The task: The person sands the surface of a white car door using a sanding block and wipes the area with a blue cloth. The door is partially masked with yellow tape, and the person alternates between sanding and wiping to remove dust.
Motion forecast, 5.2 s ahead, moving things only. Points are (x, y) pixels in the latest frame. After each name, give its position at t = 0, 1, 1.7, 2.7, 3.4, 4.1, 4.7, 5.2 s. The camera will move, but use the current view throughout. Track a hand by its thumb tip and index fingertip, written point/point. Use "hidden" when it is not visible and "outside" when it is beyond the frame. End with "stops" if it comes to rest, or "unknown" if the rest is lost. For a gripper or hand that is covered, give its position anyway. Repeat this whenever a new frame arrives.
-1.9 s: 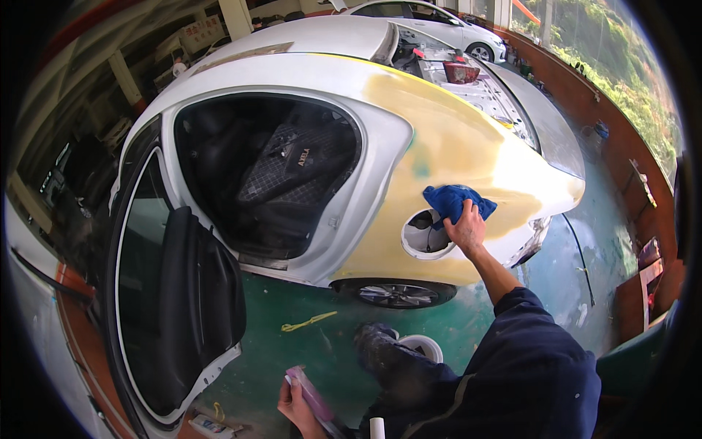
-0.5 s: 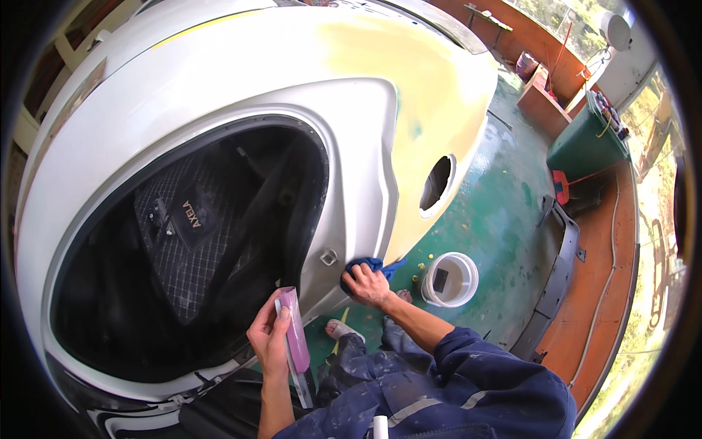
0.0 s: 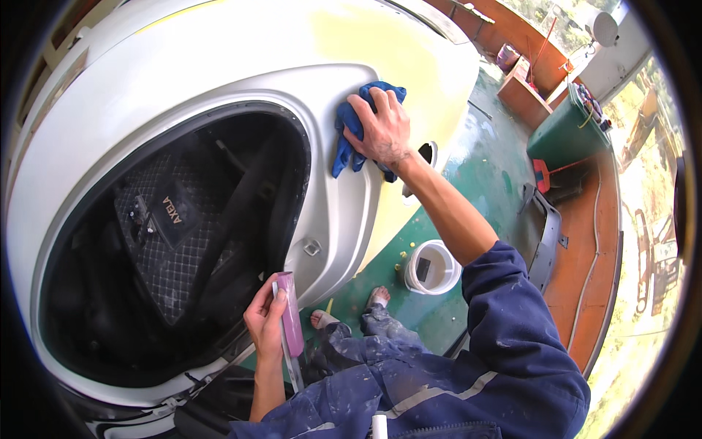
blue cloth: (366, 126) (336, 286) (311, 295) (319, 247) (322, 269) (217, 117) (212, 113) (227, 115)
long sanding block with purple sandpaper: (291, 331) (321, 325) (303, 332) (361, 288) (390, 253) (395, 198) (390, 198) (383, 185)
left hand: (280, 293)/(275, 276) (288, 292)/(314, 281) (272, 303)/(294, 288) (332, 259)/(340, 251) (347, 227)/(340, 225) (228, 30)/(229, 8) (218, 32)/(218, 7) (253, 67)/(257, 10)
right hand: (351, 130)/(349, 98) (376, 226)/(371, 238) (363, 213)/(351, 228) (374, 264)/(374, 232) (374, 252)/(400, 214) (369, 199)/(379, 167) (361, 196)/(371, 163) (355, 183)/(369, 150)

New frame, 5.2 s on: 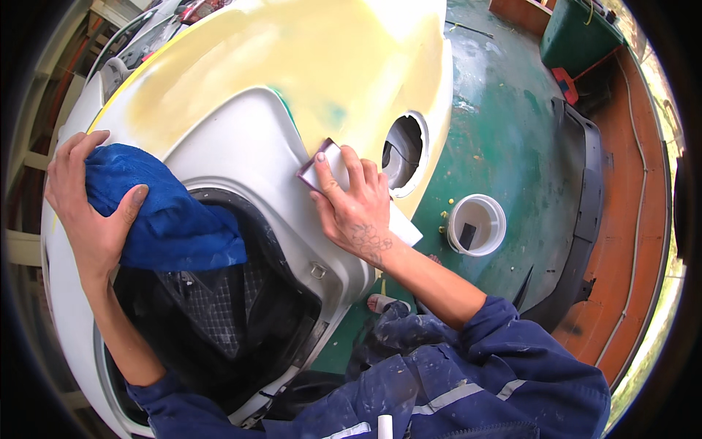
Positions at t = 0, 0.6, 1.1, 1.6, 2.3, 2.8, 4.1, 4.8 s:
blue cloth: (162, 213) (171, 158) (312, 119) (389, 187) (481, 231) stops
long sanding block with purple sandpaper: (360, 198) (403, 271) (438, 258) (478, 298) (484, 304) (455, 317) (366, 217) (358, 210)
left hand: (137, 184)/(102, 136) (124, 70)/(101, 108) (353, 130)/(371, 88) (428, 191)/(435, 167) (381, 162)/(374, 117) (416, 184)/(421, 141) (324, 221)/(327, 191) (319, 214)/(320, 188)
right hand: (328, 204)/(325, 165) (375, 267)/(382, 236) (434, 231)/(447, 210) (488, 272)/(497, 260) (497, 278)/(506, 268) (463, 292)/(478, 275) (372, 170)/(406, 154) (364, 156)/(402, 140)

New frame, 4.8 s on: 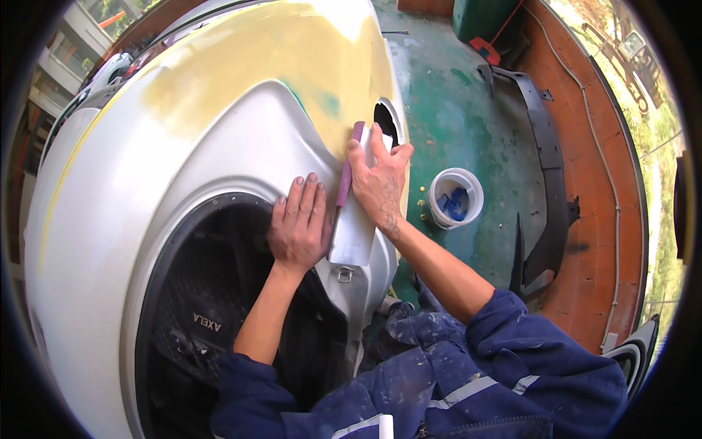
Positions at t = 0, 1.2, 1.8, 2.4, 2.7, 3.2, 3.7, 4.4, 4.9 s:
long sanding block with purple sandpaper: (356, 195) (352, 178) (400, 201) (403, 197) (384, 189) (387, 185) (396, 188) (330, 129) (278, 128)
left hand: (322, 213)/(316, 187) (321, 214)/(319, 190) (328, 199)/(311, 160) (370, 245)/(365, 211) (328, 227)/(319, 198) (331, 226)/(324, 197) unknown
right hand: (349, 145)/(374, 124) (343, 129)/(370, 111) (414, 150)/(424, 144) (378, 193)/(384, 156) (351, 193)/(341, 166) (359, 190)/(351, 159) (364, 195)/(352, 164) (302, 128)/(297, 91) (250, 85)/(261, 56)

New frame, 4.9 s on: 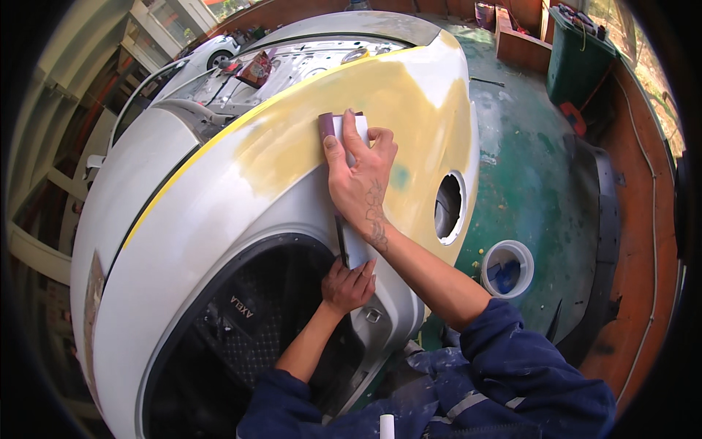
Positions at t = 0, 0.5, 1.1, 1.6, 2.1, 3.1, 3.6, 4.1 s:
long sanding block with purple sandpaper: (349, 189) (310, 217) (297, 225) (331, 171) (321, 194) (302, 156) (302, 202) (306, 157)
left hand: (370, 278)/(371, 262) (375, 276)/(374, 259) (376, 276)/(378, 259) (380, 270)/(383, 250) (374, 269)/(375, 253) (387, 267)/(386, 247) (378, 270)/(381, 254) (379, 269)/(383, 250)
right hand: (332, 146)/(346, 119) (276, 178)/(286, 142) (274, 156)/(288, 122) (301, 118)/(317, 94) (294, 148)/(307, 118) (274, 124)/(280, 95) (267, 149)/(274, 117) (270, 121)/(276, 93)

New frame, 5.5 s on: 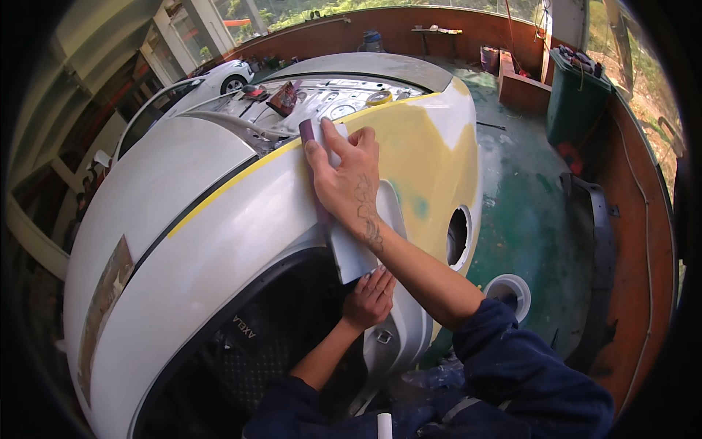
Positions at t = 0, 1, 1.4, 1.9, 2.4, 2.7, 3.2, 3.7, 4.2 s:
long sanding block with purple sandpaper: (338, 200) (359, 186) (369, 173) (400, 159) (358, 199) (397, 154) (399, 173) (388, 216) (421, 189)
left hand: (386, 295)/(389, 281) (385, 293)/(389, 276) (384, 296)/(388, 278) (378, 296)/(383, 278) (369, 308)/(372, 292) (375, 301)/(379, 284) (370, 303)/(373, 285) (362, 307)/(364, 289) (363, 310)/(364, 291)
right hand: (301, 161)/(313, 133) (336, 138)/(348, 120) (344, 134)/(355, 114) (379, 124)/(390, 117) (340, 159)/(350, 136) (370, 116)/(380, 107) (392, 137)/(403, 131) (392, 166)/(406, 154) (421, 152)/(430, 146)

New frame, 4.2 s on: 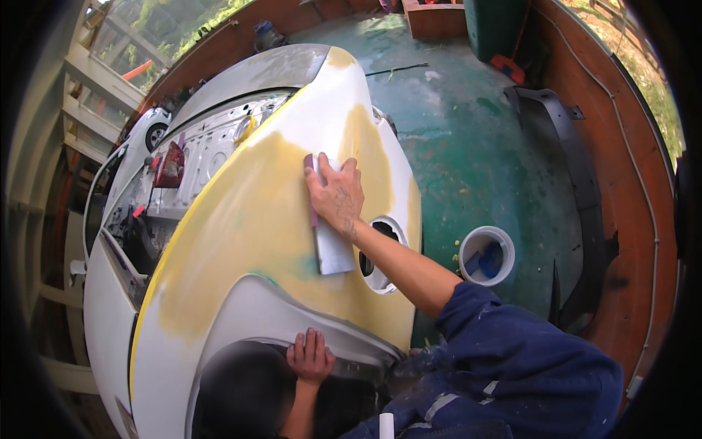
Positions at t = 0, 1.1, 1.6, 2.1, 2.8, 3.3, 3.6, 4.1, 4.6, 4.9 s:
long sanding block with purple sandpaper: (328, 215) (357, 197) (357, 164) (467, 272) (528, 322) (525, 338) (532, 332) (533, 290) (521, 285) (522, 284)
left hand: (324, 349)/(317, 333) (330, 347)/(324, 332) (326, 340)/(312, 319) (303, 190)/(277, 154) (322, 225)/(301, 186) (359, 157)/(339, 128) (366, 213)/(347, 179) (345, 200)/(325, 165) (337, 273)/(312, 239) (327, 237)/(308, 197)
right hand: (310, 174)/(323, 158) (338, 155)/(346, 140) (343, 130)/(355, 120) (464, 239)/(470, 235) (527, 297)/(526, 304) (531, 312)/(529, 314) (539, 303)/(533, 309) (526, 265)/(521, 272) (506, 267)/(505, 275) (506, 268)/(506, 277)

